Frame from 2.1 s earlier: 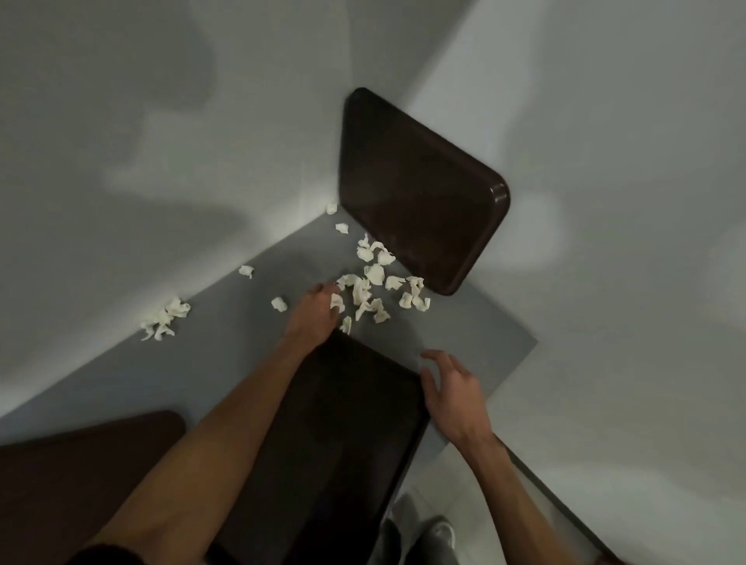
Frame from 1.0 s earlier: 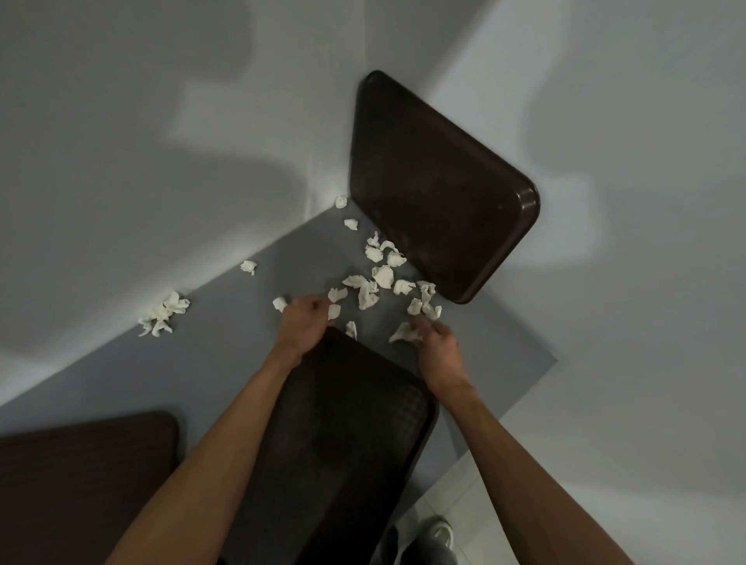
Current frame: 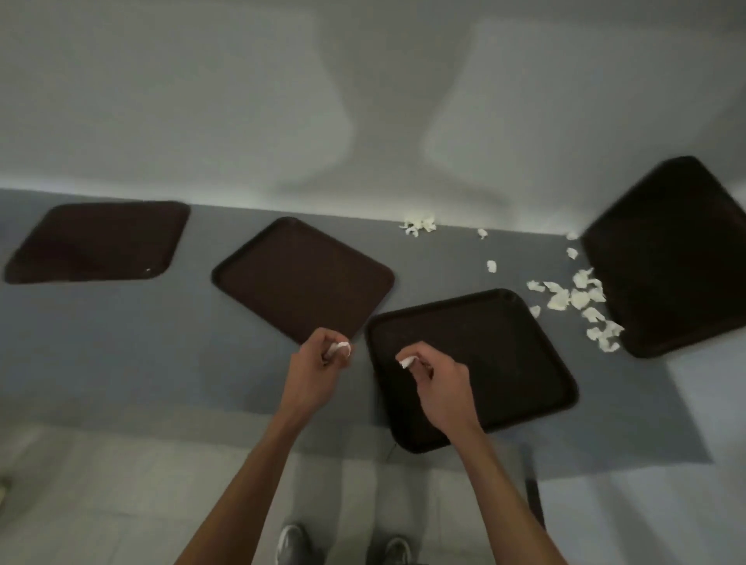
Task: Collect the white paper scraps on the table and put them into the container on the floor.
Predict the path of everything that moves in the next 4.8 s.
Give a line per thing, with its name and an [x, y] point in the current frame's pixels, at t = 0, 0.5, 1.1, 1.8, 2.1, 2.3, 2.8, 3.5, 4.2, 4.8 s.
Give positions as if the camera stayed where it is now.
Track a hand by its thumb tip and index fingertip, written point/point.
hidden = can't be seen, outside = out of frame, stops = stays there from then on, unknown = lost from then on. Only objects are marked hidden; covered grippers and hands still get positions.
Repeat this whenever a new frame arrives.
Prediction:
crumpled white paper scrap: [338, 348] outside outside outside outside outside hidden hidden hidden hidden
crumpled white paper scrap: [408, 361] [84, 412] outside outside outside outside hidden hidden hidden hidden
left hand: [348, 348]/[346, 349] outside outside outside outside outside outside outside outside [87, 357]/[111, 318]
right hand: [416, 365]/[401, 361] [78, 428]/[75, 412] outside outside outside outside outside outside outside [154, 424]/[200, 408]

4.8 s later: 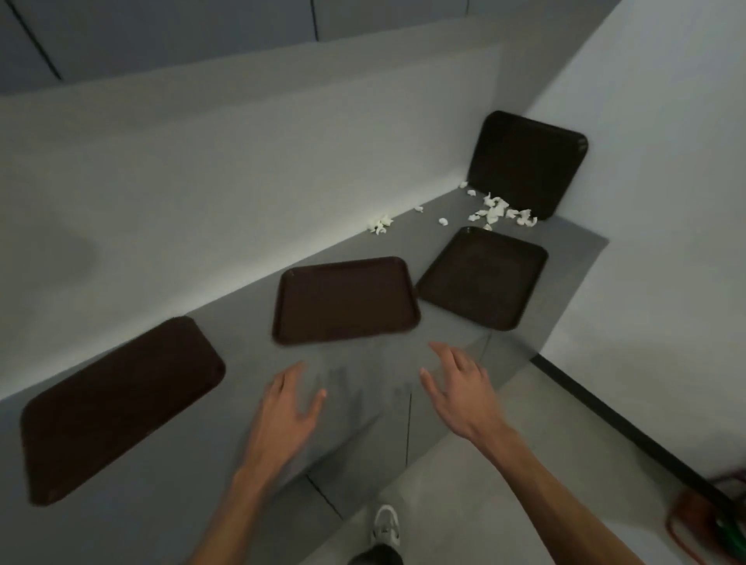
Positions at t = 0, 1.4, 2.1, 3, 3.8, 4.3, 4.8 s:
crumpled white paper scrap: [491, 217] [491, 217] [493, 214] [519, 203] [417, 381] outside outside
crumpled white paper scrap: hidden [540, 195] hidden [541, 202] [453, 320] outside outside
left hand: [321, 391]/[299, 366] [509, 229]/[507, 222] [497, 216]/[491, 202] [523, 204]/[522, 201] [429, 375]/[432, 395] outside outside
right hand: [424, 370]/[433, 347] [559, 230]/[556, 225] [520, 235]/[515, 229] [538, 211]/[536, 213] [448, 332]/[447, 329] outside outside

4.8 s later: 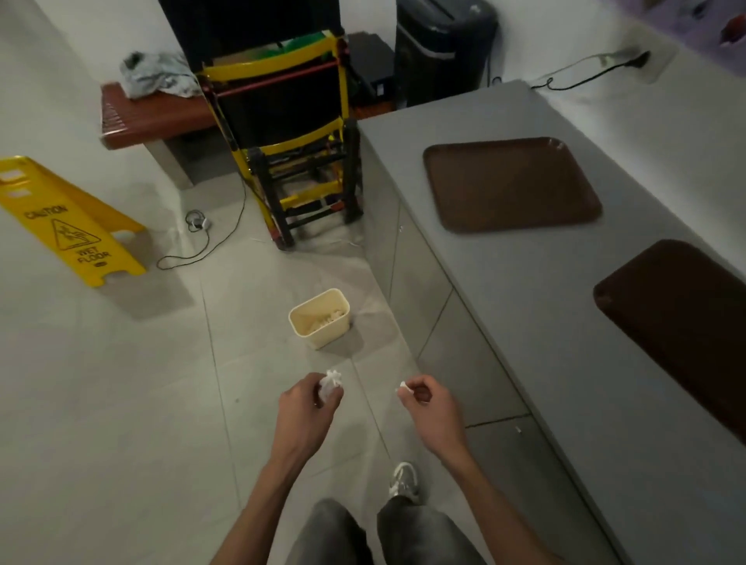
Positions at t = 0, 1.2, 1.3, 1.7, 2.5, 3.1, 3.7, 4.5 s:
crumpled white paper scrap: [330, 383] [304, 289] hidden hidden hidden hidden hidden hidden
crumpled white paper scrap: [404, 386] [317, 283] hidden hidden hidden hidden hidden hidden
left hand: [340, 389]/[335, 387] [308, 306]/[304, 296] [308, 305]/[305, 295] [321, 302]/[322, 286] [440, 505]/[471, 458] outside outside unknown
right hand: [400, 392]/[404, 394] [324, 296]/[330, 286] [326, 295]/[333, 285] [343, 293]/[352, 284] outside outside unknown

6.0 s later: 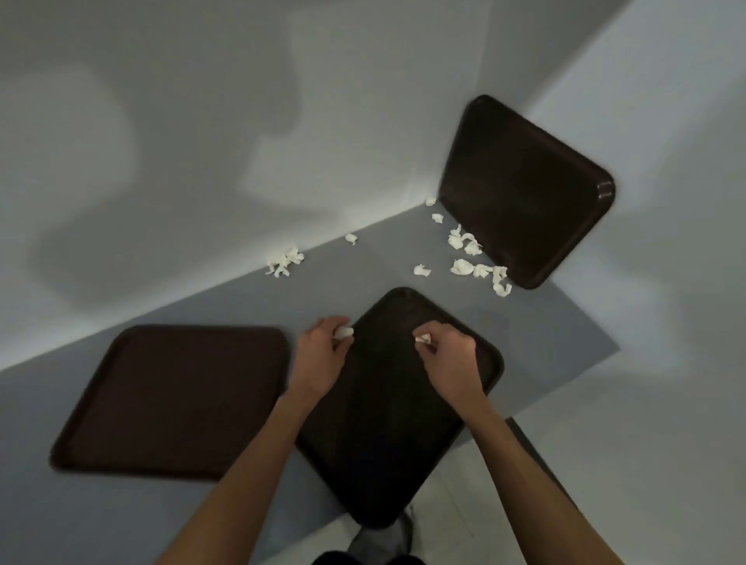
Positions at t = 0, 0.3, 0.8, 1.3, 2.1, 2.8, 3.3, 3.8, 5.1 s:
crumpled white paper scrap: [344, 332] [245, 483] outside hidden hidden outside hidden hidden hidden
crumpled white paper scrap: [424, 339] [316, 451] outside outside outside outside hidden hidden hidden
left hand: [348, 339]/[348, 323] [257, 485]/[254, 459] outside unknown
right hand: [423, 346]/[418, 336] [319, 461]/[311, 442] outside outside outside outside outside outside outside

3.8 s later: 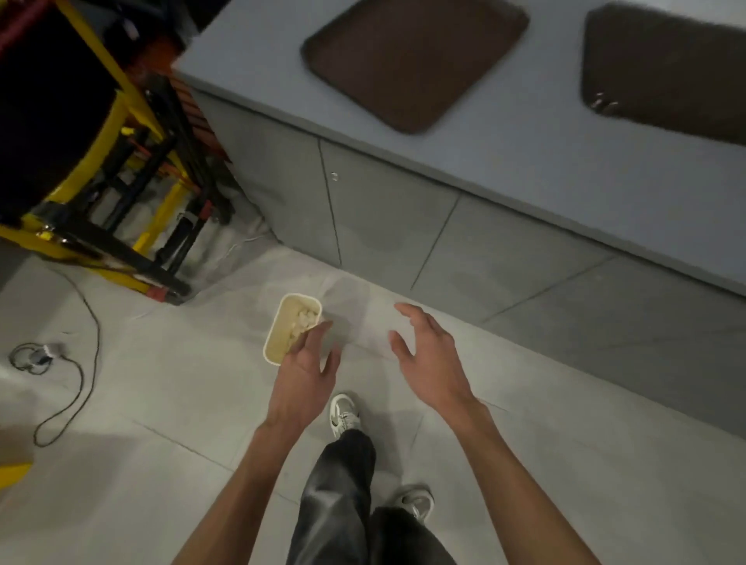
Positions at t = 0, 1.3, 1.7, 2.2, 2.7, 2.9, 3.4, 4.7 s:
left hand: [337, 351]/[332, 324] outside outside outside outside outside outside outside
right hand: [396, 331]/[399, 304] outside outside outside outside outside outside outside

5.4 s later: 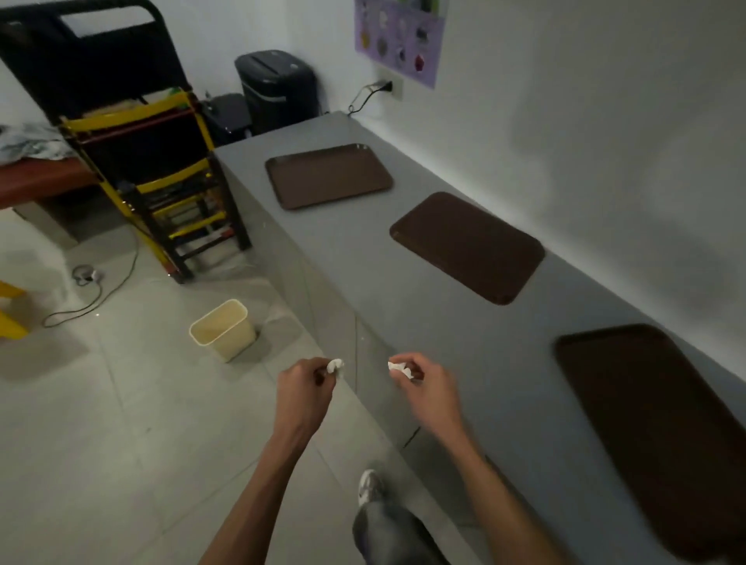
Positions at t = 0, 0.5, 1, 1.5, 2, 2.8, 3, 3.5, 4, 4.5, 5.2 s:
crumpled white paper scrap: [335, 367] [221, 308] [189, 278] [200, 304] hidden hidden hidden hidden hidden hidden hidden
crumpled white paper scrap: [400, 369] [264, 300] [215, 271] [221, 296] hidden hidden hidden hidden hidden hidden hidden
left hand: [336, 366]/[336, 375] [222, 308]/[222, 310] [189, 275]/[189, 282] [199, 304]/[199, 307] [207, 311]/[207, 304] [214, 241]/[216, 224] [237, 252]/[245, 229] [364, 321]/[380, 294] [593, 436]/[621, 414] outside outside
right hand: [394, 376]/[391, 367] [260, 302]/[263, 299] [213, 273]/[215, 270] [219, 297]/[219, 294] [227, 300]/[231, 292] [226, 229]/[241, 217] [258, 245]/[279, 232] [433, 390]/[467, 381] outside outside outside

